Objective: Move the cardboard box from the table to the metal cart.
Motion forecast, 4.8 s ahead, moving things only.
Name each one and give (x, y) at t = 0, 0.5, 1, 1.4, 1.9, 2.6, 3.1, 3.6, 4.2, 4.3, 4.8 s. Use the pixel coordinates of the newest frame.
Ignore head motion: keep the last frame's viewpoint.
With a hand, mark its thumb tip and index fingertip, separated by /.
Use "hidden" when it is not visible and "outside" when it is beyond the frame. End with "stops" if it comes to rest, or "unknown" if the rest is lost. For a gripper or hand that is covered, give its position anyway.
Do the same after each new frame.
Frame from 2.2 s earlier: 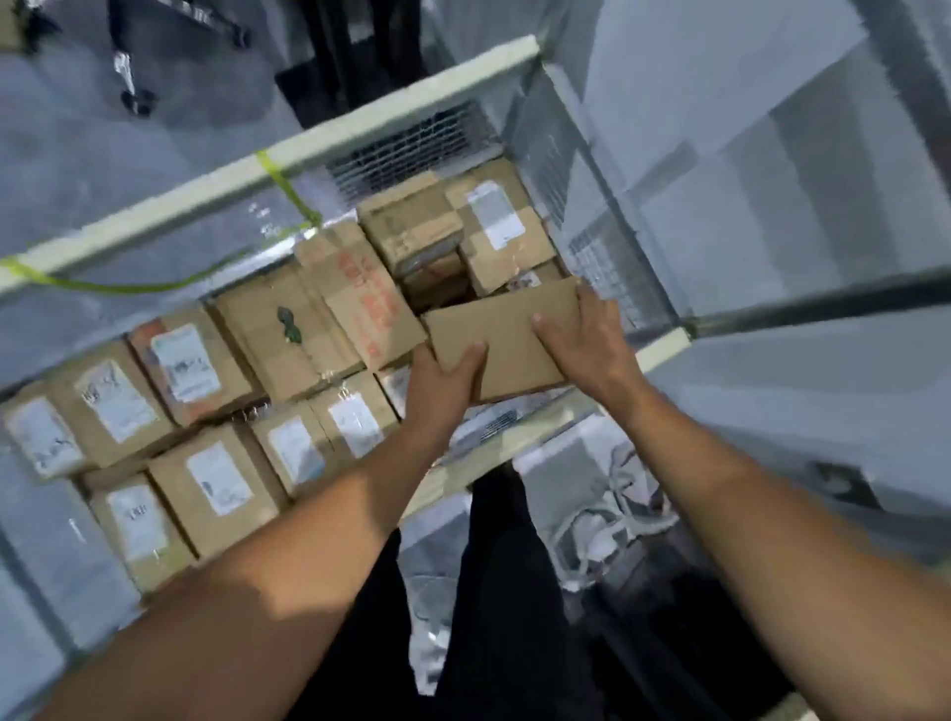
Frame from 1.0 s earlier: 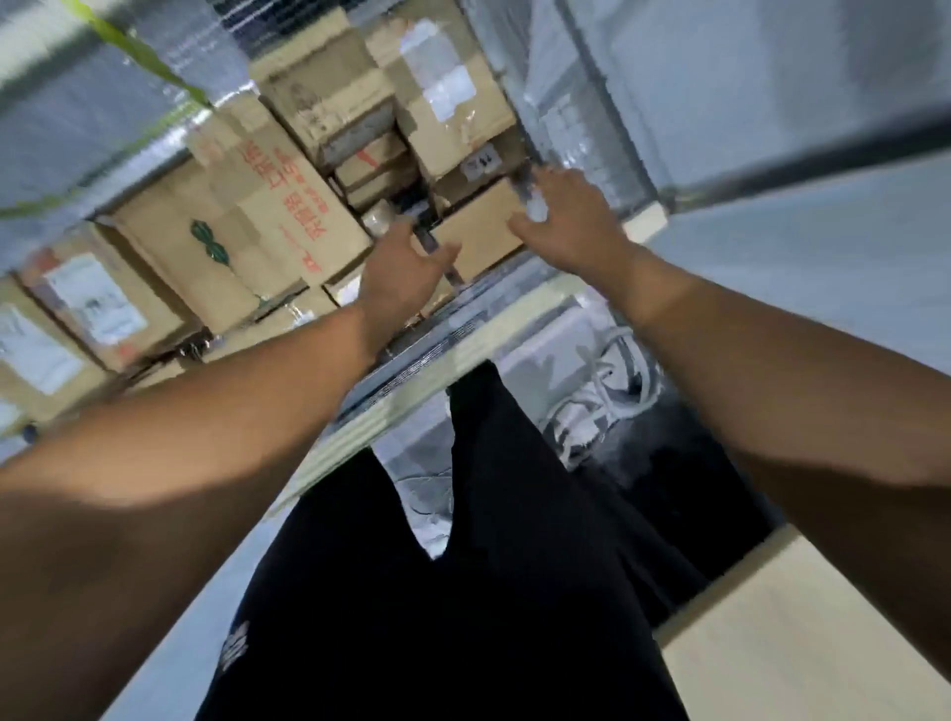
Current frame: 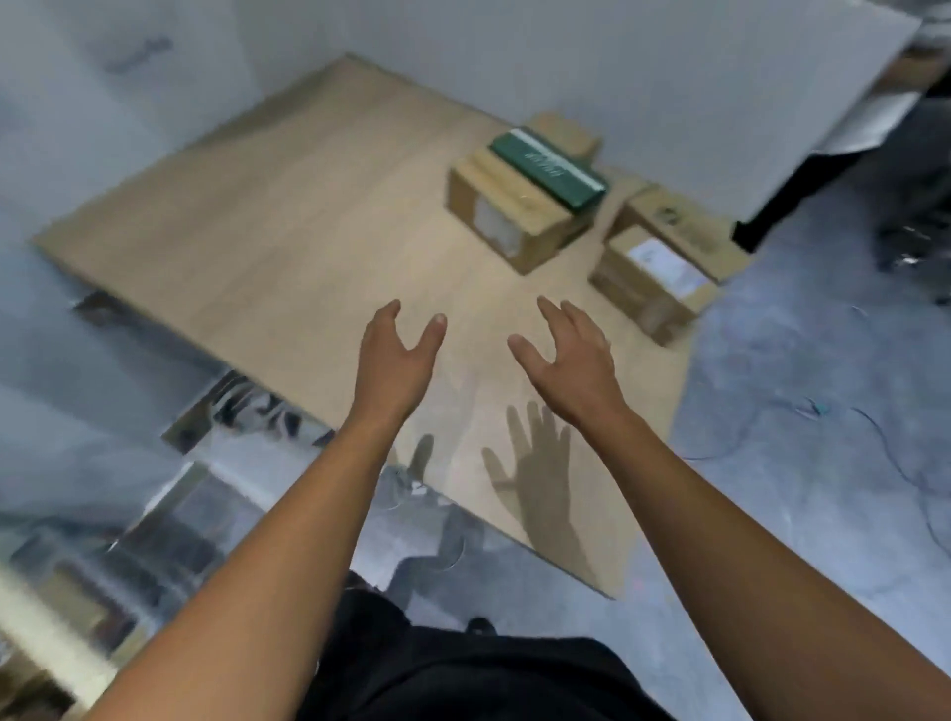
long taped cardboard box: (508, 208) (508, 208) (497, 204) (495, 216) (453, 311) (173, 473) outside outside (135, 696) (122, 707) (96, 693)
left hand: (439, 311)/(396, 296) (526, 250)/(497, 237) (487, 151)/(454, 133) (483, 179)/(460, 166) (432, 285)/(396, 284) (101, 519)/(55, 560) outside outside outside outside outside
right hand: (516, 334)/(544, 298) (594, 276)/(619, 258) (520, 188)/(569, 198) (511, 207)/(560, 208) (482, 297)/(534, 268) (179, 443)/(209, 342) outside outside (76, 695)/(28, 714) (52, 715)/outside outside

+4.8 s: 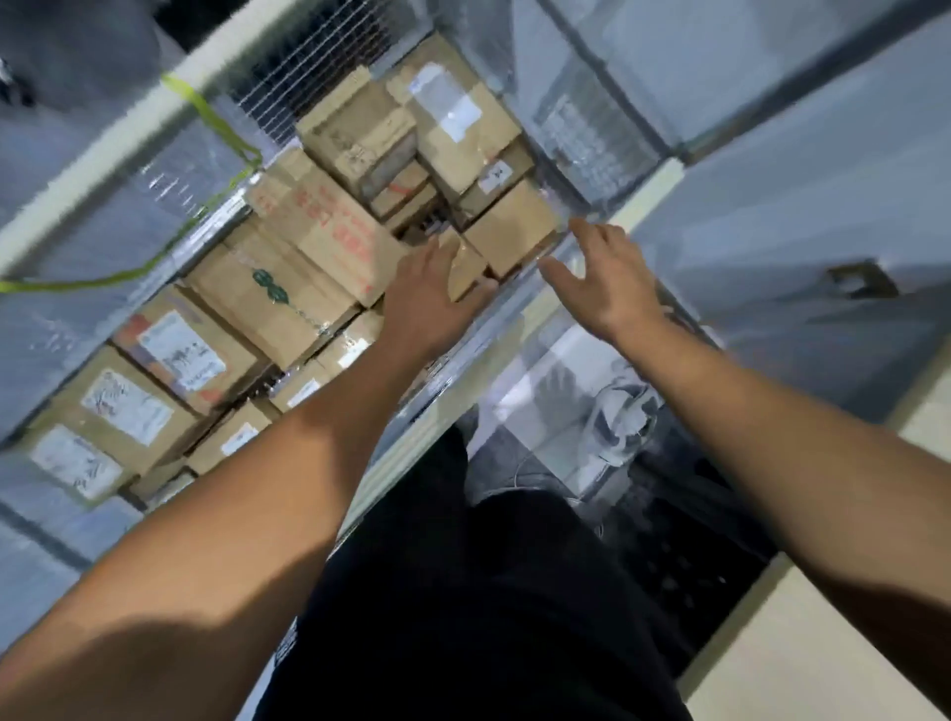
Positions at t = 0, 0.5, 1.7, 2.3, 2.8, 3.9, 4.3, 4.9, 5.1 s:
green ONCUR box: outside outside outside outside outside (279, 408) (320, 400) (342, 387) (342, 387)
left hand: (491, 278)/(452, 238) (798, 651)/(786, 561) outside outside outside (231, 429)/(199, 444) (301, 420)/(269, 426) (277, 441)/(228, 405) (343, 452)/(291, 389)
right hand: (545, 255)/(577, 220) outside/(879, 710) outside outside outside (302, 377)/(335, 318) (346, 385)/(358, 339) (313, 383)/(344, 324) (386, 401)/(439, 341)

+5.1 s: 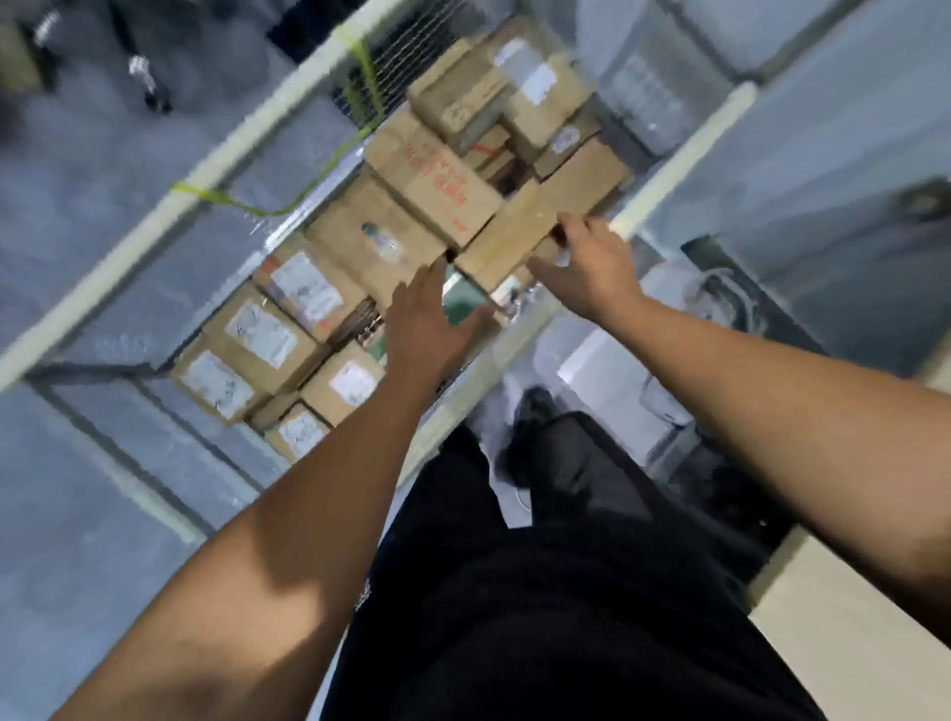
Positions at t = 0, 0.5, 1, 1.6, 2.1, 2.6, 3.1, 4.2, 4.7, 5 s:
small brown cardboard box: outside outside outside outside outside outside (754, 491) (351, 390) (353, 395) (366, 396)
left hand: (488, 301)/(437, 262) outside outside outside outside outside (773, 543)/(736, 452) (344, 393)/(314, 398) (346, 391)/(313, 405) (366, 396)/(329, 409)
right hand: (525, 252)/(560, 214) outside outside outside outside outside (828, 555)/(850, 533) (362, 394)/(366, 345) (357, 381)/(366, 336) (368, 386)/(372, 357)

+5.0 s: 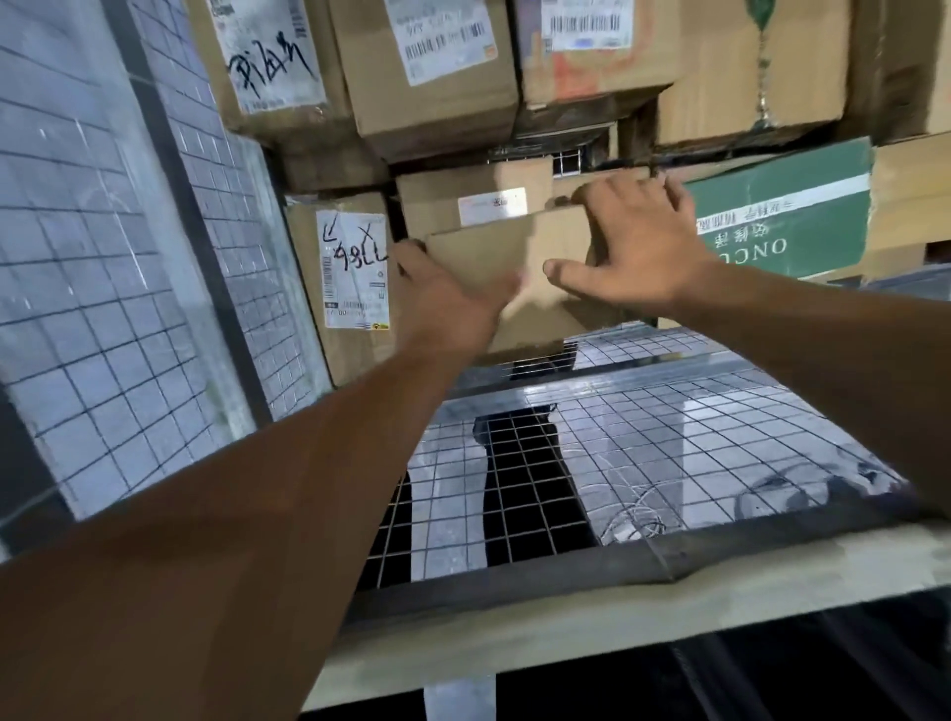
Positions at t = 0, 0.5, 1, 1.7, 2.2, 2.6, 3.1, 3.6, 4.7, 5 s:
small brown cardboard box: (517, 275) (568, 337) stops
cardboard box with white numbered label: outside outside outside outside outside outside outside hidden (552, 192) (555, 193)
left hand: (521, 277)/(431, 248) (578, 314)/(485, 217) unknown
right hand: (550, 266)/(576, 214) (671, 289)/(729, 186) unknown

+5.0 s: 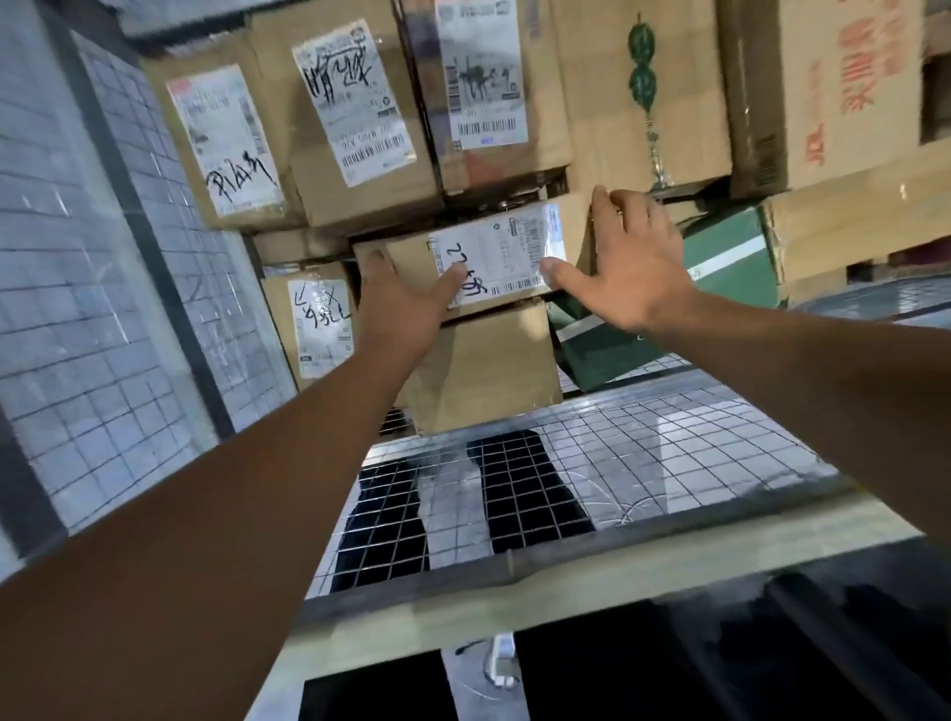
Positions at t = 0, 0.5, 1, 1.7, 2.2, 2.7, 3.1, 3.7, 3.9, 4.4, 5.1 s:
cardboard box with Douyin logo: outside outside outside outside outside outside outside outside outside outside (358, 352)
left hand: (461, 263)/(398, 256) (587, 521)/(471, 324) unknown
right hand: (545, 257)/(604, 187) (876, 599)/outside outside outside outside outside outside outside outside unknown

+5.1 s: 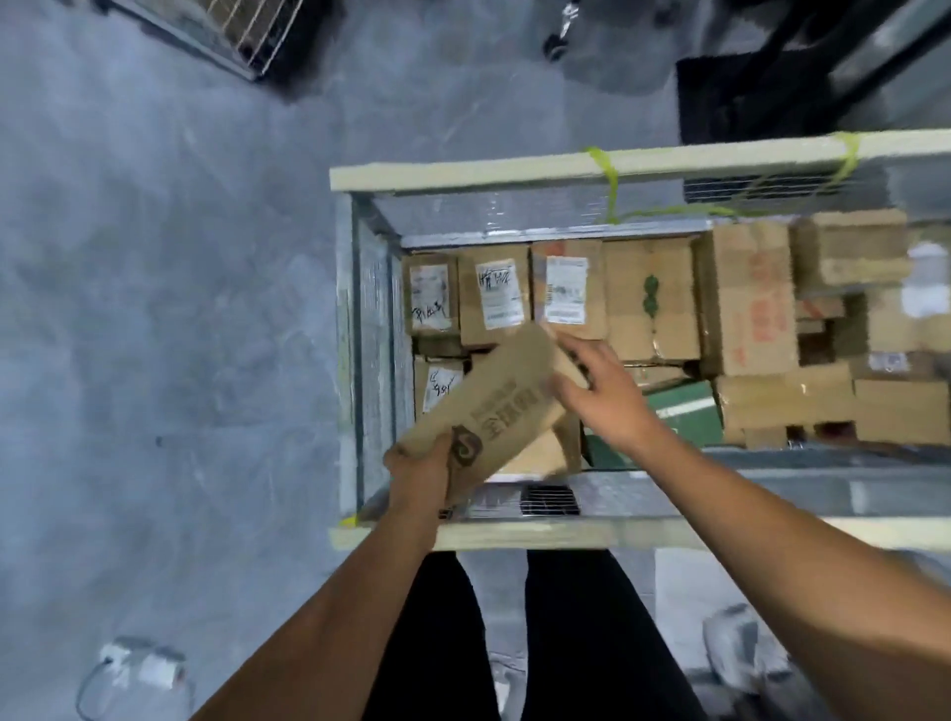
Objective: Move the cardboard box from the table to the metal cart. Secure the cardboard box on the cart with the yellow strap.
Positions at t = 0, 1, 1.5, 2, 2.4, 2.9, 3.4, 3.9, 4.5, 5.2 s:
cardboard box with Douyin logo: (487, 412) (439, 386) stops
yellow strap: (698, 210) (698, 210) (698, 210) (616, 215) (597, 234) (588, 307) (570, 326) (556, 336) (553, 340) (552, 351)
left hand: (447, 426)/(411, 446) (454, 392)/(409, 392) (615, 213)/(586, 168) (611, 129)/(594, 118) (594, 197)/(601, 207) (466, 478)/(439, 486) (455, 455)/(427, 477) (449, 456)/(425, 478) (449, 456)/(430, 484) (446, 460)/(448, 489)
right hand: (540, 371)/(548, 329) (457, 350)/(464, 306) (671, 186)/(709, 131) (678, 133)/(660, 143) (553, 138)/(543, 158) (507, 454)/(507, 447) (503, 469)/(503, 467) (489, 467)/(486, 471) (488, 470)/(487, 472) (489, 484)/(488, 481)

